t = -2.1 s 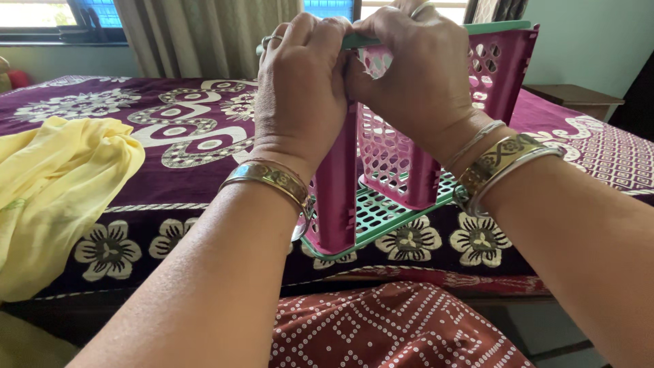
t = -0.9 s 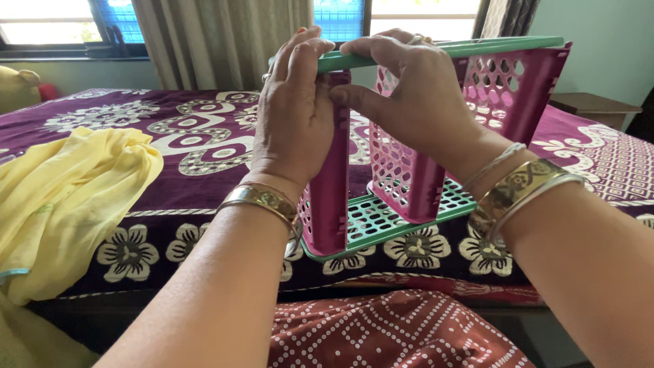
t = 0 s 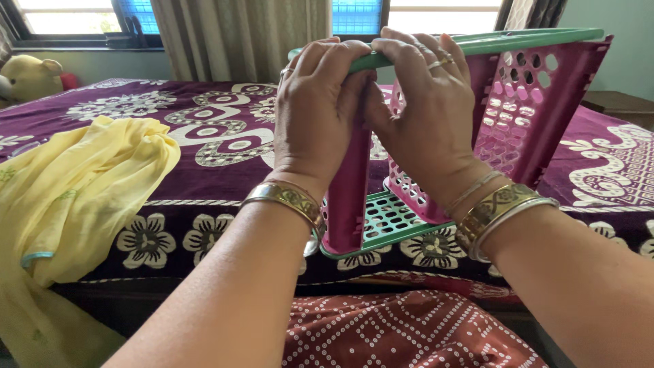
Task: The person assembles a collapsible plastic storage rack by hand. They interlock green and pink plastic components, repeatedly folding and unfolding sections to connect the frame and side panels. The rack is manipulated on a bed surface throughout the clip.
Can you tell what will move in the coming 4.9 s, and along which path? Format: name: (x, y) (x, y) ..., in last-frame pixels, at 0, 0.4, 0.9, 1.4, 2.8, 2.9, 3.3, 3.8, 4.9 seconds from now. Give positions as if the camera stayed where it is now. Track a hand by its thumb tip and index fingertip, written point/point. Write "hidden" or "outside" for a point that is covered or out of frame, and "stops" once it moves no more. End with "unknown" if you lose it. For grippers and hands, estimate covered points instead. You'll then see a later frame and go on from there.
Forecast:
pink and green plastic storage rack: (434, 143) (434, 138) (432, 138) (431, 140) (423, 156) (426, 156) (397, 164) (333, 147) (355, 167)
left hand: (365, 68)/(364, 49) (366, 61)/(365, 44) (348, 64)/(357, 40) (363, 63)/(370, 40) (318, 155)/(303, 117) (317, 144)/(310, 120) (311, 156)/(307, 153) (371, 114)/(349, 133) (264, 140)/(279, 131)
right hand: (376, 86)/(385, 46) (378, 79)/(386, 50) (371, 69)/(377, 41) (369, 70)/(385, 50) (415, 112)/(396, 131) (439, 85)/(408, 114) (463, 92)/(493, 38) (467, 76)/(443, 98) (424, 188)/(431, 141)

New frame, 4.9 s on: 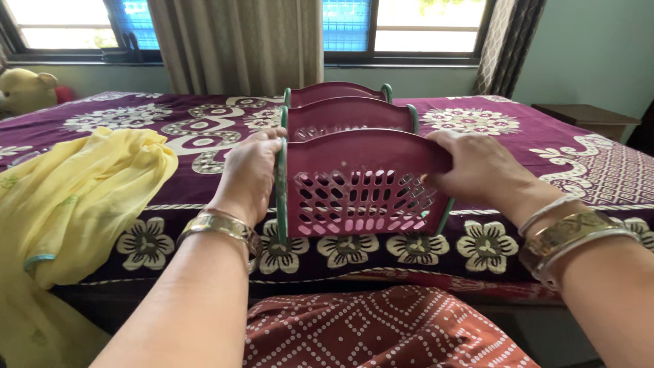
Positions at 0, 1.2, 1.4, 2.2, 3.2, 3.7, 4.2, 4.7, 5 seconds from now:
pink and green plastic storage rack: (358, 164) (398, 115) (390, 120) (408, 144) (395, 144) (381, 122) (353, 155) (364, 155) (368, 159)
left hand: (276, 140)/(289, 132) (305, 58)/(297, 41) (331, 44)/(321, 16) (394, 106)/(392, 82) (361, 84)/(347, 83) (286, 107)/(280, 118) (270, 197)/(266, 206) (281, 176)/(275, 165) (290, 182)/(293, 165)
right hand: (420, 182)/(426, 140) (425, 20)/(426, 26) (438, 54)/(436, 68) (451, 109)/(445, 97) (430, 118)/(440, 113) (360, 63)/(369, 25) (331, 171)/(318, 116) (332, 166)/(341, 125) (343, 170)/(337, 126)

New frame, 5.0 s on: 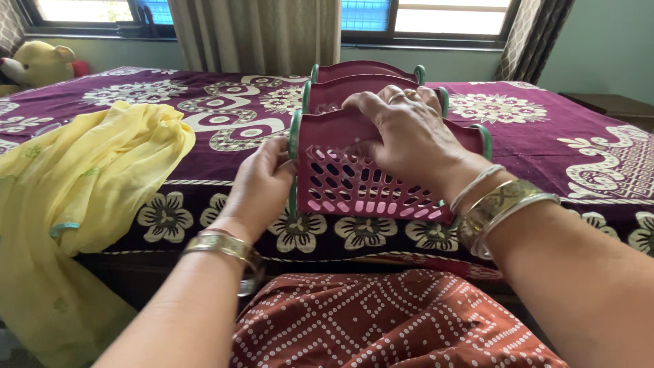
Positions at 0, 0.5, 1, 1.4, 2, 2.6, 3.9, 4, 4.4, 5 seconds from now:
pink and green plastic storage rack: (380, 141) (385, 140) (418, 138) (422, 134) (424, 137) (420, 133) (417, 134) (425, 132) (444, 88) (458, 86)
left hand: (297, 163)/(300, 145) (306, 161)/(314, 146) (357, 158)/(359, 143) (352, 166)/(350, 155) (352, 167)/(351, 158) (352, 160)/(349, 152) (345, 199)/(339, 176) (355, 194)/(351, 174) (372, 128)/(373, 115) (380, 121)/(381, 112)
right hand: (353, 151)/(348, 104) (366, 143)/(369, 114) (349, 179)/(369, 164) (359, 184)/(371, 163) (359, 177)/(367, 169) (370, 183)/(368, 161) (363, 208)/(363, 207) (359, 205)/(359, 205) (376, 157)/(402, 126) (377, 152)/(417, 134)

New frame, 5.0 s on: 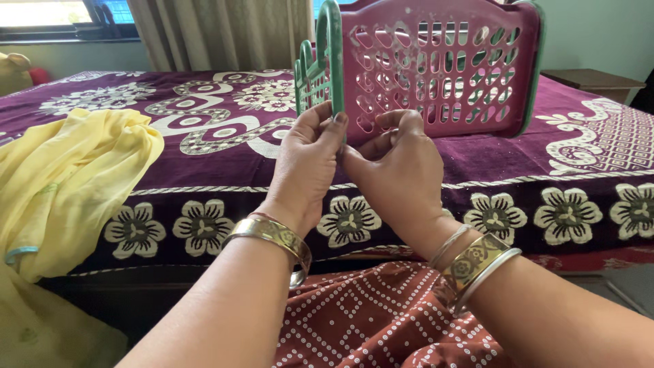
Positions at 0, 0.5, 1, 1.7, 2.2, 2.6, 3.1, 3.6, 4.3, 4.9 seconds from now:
pink and green plastic storage rack: (419, 72) (413, 89) (433, 99) (406, 111) (403, 123) (397, 121) (405, 112) (395, 112) (361, 95) (328, 127)
left hand: (343, 114)/(345, 104) (333, 134)/(331, 120) (369, 54)/(387, 37) (419, 33)/(400, 52) (387, 34)/(367, 14) (388, 43)/(379, 24) (384, 41)/(377, 49) (374, 63)/(370, 64) (265, 73)/(289, 93) (278, 164)/(324, 185)
right hand: (342, 146)/(383, 124) (342, 160)/(369, 144) (365, 127)/(375, 97) outside (407, 46)/(407, 43) (414, 49)/(413, 47) (416, 48)/(417, 50) (409, 34)/(416, 7) (440, 45)/(404, 80) (323, 164)/(348, 178)

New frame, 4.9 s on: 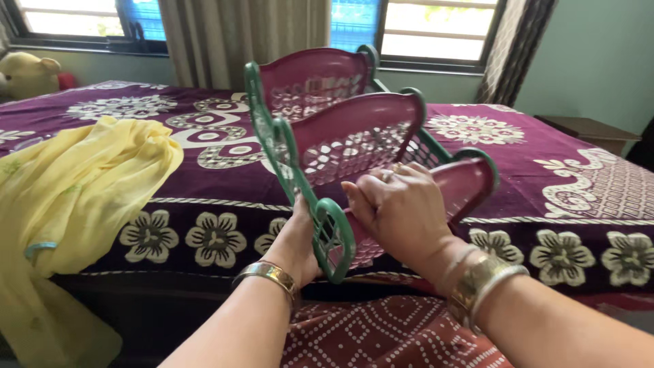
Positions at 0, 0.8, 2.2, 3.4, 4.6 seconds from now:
pink and green plastic storage rack: (353, 153) (408, 120) (404, 113) (372, 146) (367, 147)
left hand: (300, 184)/(340, 207) (335, 167)/(317, 147) (324, 175)/(318, 187) (341, 220)/(311, 189) (305, 204)/(301, 194)
right hand: (349, 188)/(371, 203) (361, 231)/(346, 218) (354, 205)/(341, 199) (369, 147)/(373, 136) (310, 173)/(291, 149)

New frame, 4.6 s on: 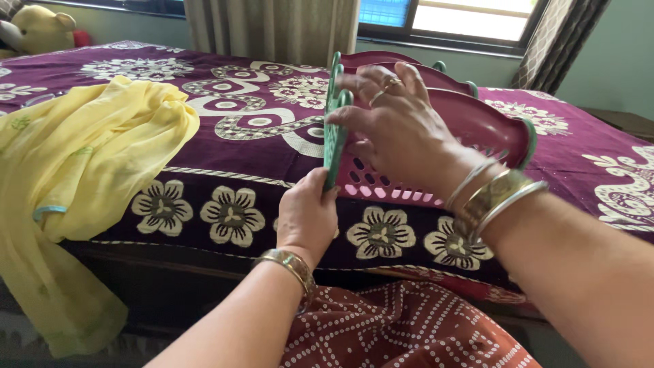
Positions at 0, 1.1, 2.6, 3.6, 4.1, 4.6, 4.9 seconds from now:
pink and green plastic storage rack: (414, 128) (502, 136) (494, 142) (513, 128) (499, 135) (516, 124) (512, 129)
left hand: (335, 187)/(331, 176) (515, 69)/(526, 52) (448, 85)/(456, 55) (473, 76)/(468, 70) (526, 85)/(529, 44) (537, 130)/(561, 74) (537, 129)/(558, 75)
right hand: (347, 153)/(329, 124) (542, 75)/(545, 55) (470, 68)/(479, 57) (470, 91)/(489, 85) (549, 84)/(555, 63) (558, 123)/(578, 93) (554, 120)/(578, 90)

